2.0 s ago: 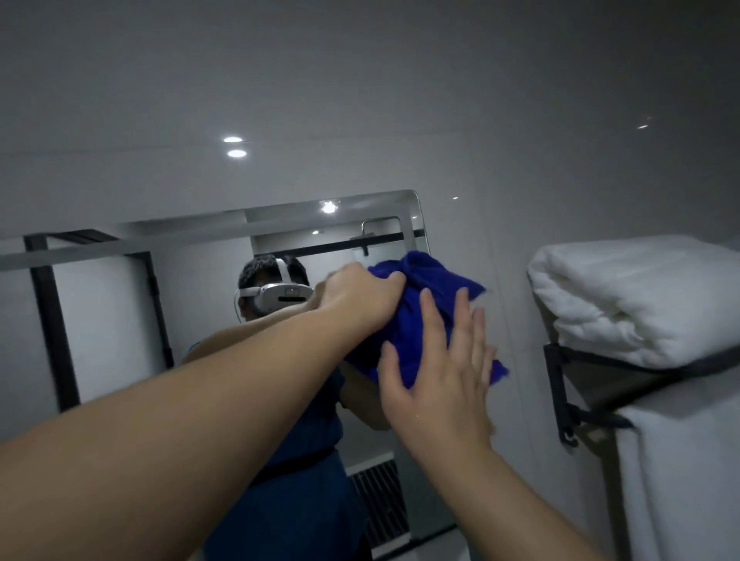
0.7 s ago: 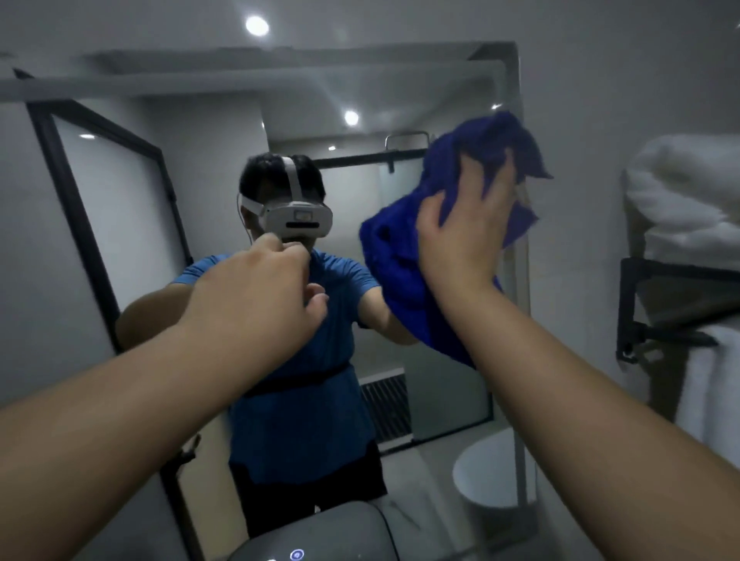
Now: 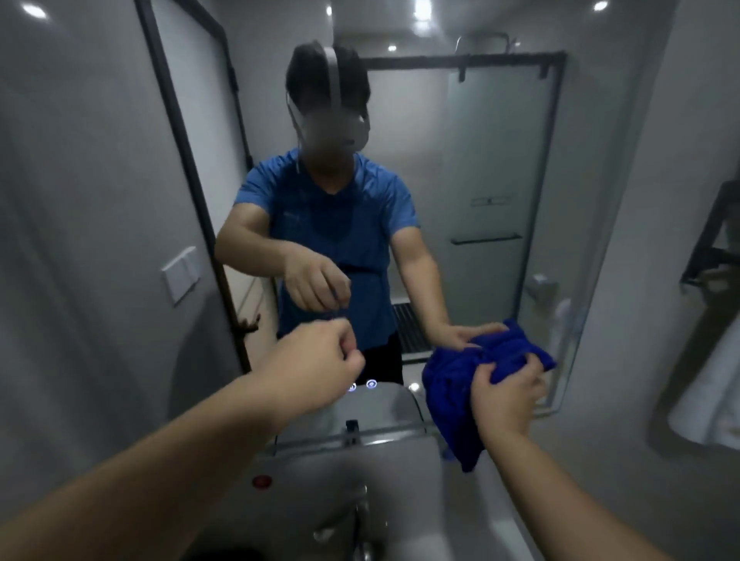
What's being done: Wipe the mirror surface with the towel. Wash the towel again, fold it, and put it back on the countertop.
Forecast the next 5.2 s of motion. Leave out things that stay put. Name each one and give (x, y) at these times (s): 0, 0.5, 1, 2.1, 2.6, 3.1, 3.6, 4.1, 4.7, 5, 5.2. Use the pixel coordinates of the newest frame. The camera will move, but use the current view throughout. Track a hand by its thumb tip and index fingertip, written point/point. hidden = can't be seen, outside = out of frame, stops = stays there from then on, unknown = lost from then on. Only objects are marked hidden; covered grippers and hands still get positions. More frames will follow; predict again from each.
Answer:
blue towel: (472, 382) outside outside outside outside outside outside outside outside outside outside
chrome faucet lever: (340, 519) (340, 519) (340, 519) (340, 519) (340, 519) (340, 519) (340, 519) (340, 519) (340, 519) (345, 505) (345, 511)
left hand: (358, 344)/(350, 354) outside outside outside outside outside outside outside outside outside outside
right hand: (488, 361)/(520, 353) outside outside outside outside outside outside outside outside (347, 552)/(335, 533) outside/(320, 544)

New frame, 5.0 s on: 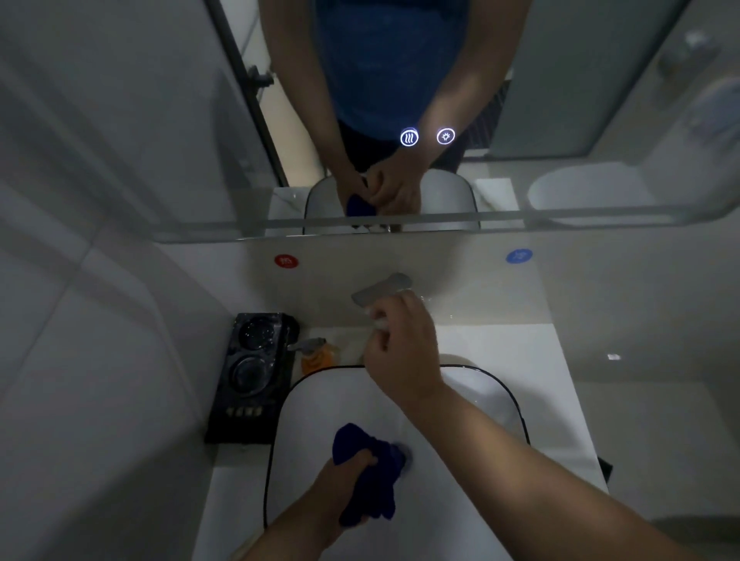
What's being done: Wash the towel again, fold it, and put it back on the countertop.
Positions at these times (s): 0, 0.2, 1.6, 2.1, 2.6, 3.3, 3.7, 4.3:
blue towel: (372, 472) (363, 476) (399, 470) (406, 475) (397, 504) (406, 504) (408, 464) (405, 462)
left hand: (364, 464)/(371, 468) (360, 471)/(367, 469) (438, 499)/(433, 497) (445, 478)/(439, 485) unknown
right hand: (384, 336)/(372, 317) (372, 352)/(353, 323) (418, 447)/(403, 455) (418, 455)/(409, 464) (411, 504)/(389, 438) (428, 488)/(404, 458) (429, 462)/(409, 431) (420, 504)/(421, 500)

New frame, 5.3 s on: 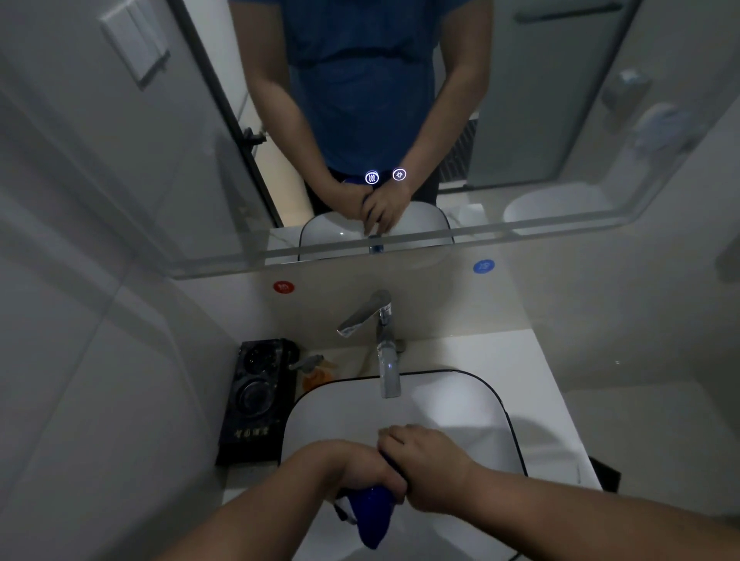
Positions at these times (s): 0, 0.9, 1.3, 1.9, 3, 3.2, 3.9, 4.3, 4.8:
blue towel: (375, 503) (405, 455) (414, 464) (404, 463) (386, 493) (387, 499) (393, 459) (392, 461) (397, 441)
left hand: (403, 503)/(392, 496) (397, 457)/(399, 441) (408, 486)/(411, 460) (406, 473)/(404, 456) unknown
right hand: (408, 492)/(391, 459) (413, 470)/(418, 473) (413, 486)/(422, 483) (415, 480)/(414, 471) (408, 511)/(395, 464) (418, 504)/(405, 469) (412, 466)/(401, 441) (408, 475)/(412, 476) (396, 463)/(421, 391)

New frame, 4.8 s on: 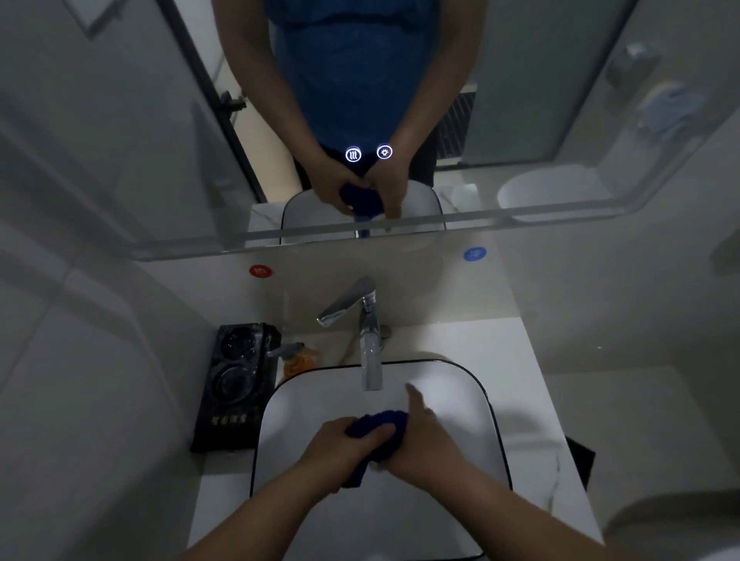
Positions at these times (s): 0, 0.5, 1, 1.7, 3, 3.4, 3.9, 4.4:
blue towel: (376, 437) (363, 442) (362, 438) (366, 484) (361, 444) (363, 420) (368, 463) (352, 498)
left hand: (393, 423)/(377, 436) (356, 418)/(386, 456) (350, 418)/(389, 451) (365, 446)/(387, 509) (356, 406)/(352, 441) (361, 425)/(356, 417) (330, 427)/(372, 441) (297, 547)/(331, 455)
right hand: (374, 460)/(403, 384) (398, 453)/(398, 397) (393, 427)/(385, 394) (393, 475)/(360, 441) (367, 462)/(364, 436) (398, 385)/(376, 413) (399, 410)/(400, 437) (433, 418)/(395, 444)

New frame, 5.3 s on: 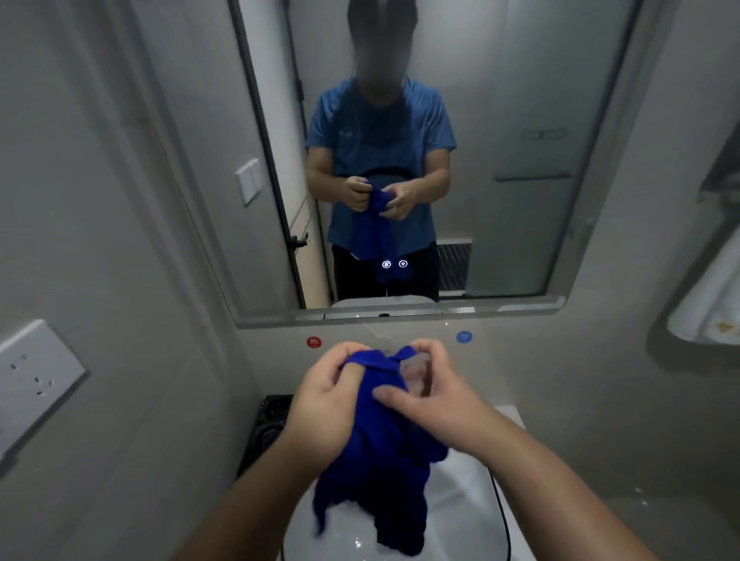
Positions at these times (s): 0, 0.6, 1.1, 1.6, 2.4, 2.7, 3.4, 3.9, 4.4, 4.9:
blue towel: (379, 451) (418, 422) (399, 408) (346, 386) (312, 367) (402, 448) (395, 437) (414, 454) (405, 446) (399, 444)
left hand: (359, 364)/(379, 367) (374, 359)/(404, 326) (387, 293)/(395, 309) (270, 208)/(279, 223) (161, 201)/(166, 224) (280, 331)/(277, 333) (374, 390)/(377, 392) (368, 394)/(374, 392) (392, 384)/(411, 382) (367, 394)/(378, 395)
right hand: (371, 390)/(397, 354) (410, 317)/(389, 304) (400, 366)/(390, 362) (429, 470)/(426, 473) (485, 481)/(481, 496) (479, 426)/(482, 434) (418, 401)/(406, 396) (424, 393)/(445, 326) (406, 378)/(433, 319) (415, 371)/(429, 320)

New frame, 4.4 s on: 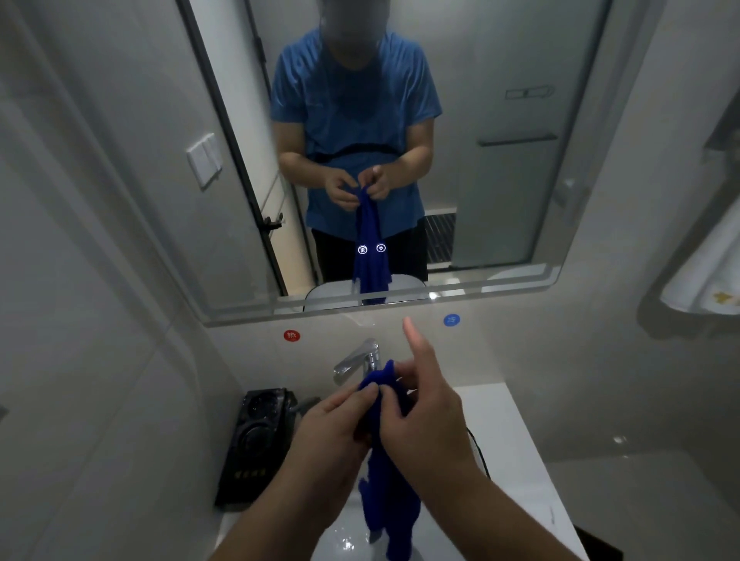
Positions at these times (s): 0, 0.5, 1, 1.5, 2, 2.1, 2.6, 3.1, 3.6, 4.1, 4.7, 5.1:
blue towel: (387, 468) (381, 462) (367, 466) (341, 452) (337, 442) (337, 438) (340, 466) (310, 414) (314, 450) (326, 424) (315, 395) (382, 434)
left hand: (370, 396)/(392, 390) (344, 405)/(357, 404) (356, 414)/(362, 400) (306, 376)/(330, 376) (265, 353)/(290, 350) (295, 370)/(319, 375) (305, 370)/(329, 374) (239, 348)/(264, 341) (227, 338)/(256, 329) (225, 345)/(252, 336) (172, 354)/(189, 332) (237, 392)/(246, 390)
right hand: (386, 388)/(413, 318) (396, 377)/(409, 318) (365, 405)/(347, 373) (381, 457)/(355, 430) (412, 489)/(396, 484) (397, 461)/(395, 470) (373, 463)/(372, 465) (401, 448)/(383, 444) (403, 449)/(393, 467) (408, 442)/(399, 453) (442, 379)/(435, 391) (455, 330)/(446, 349)

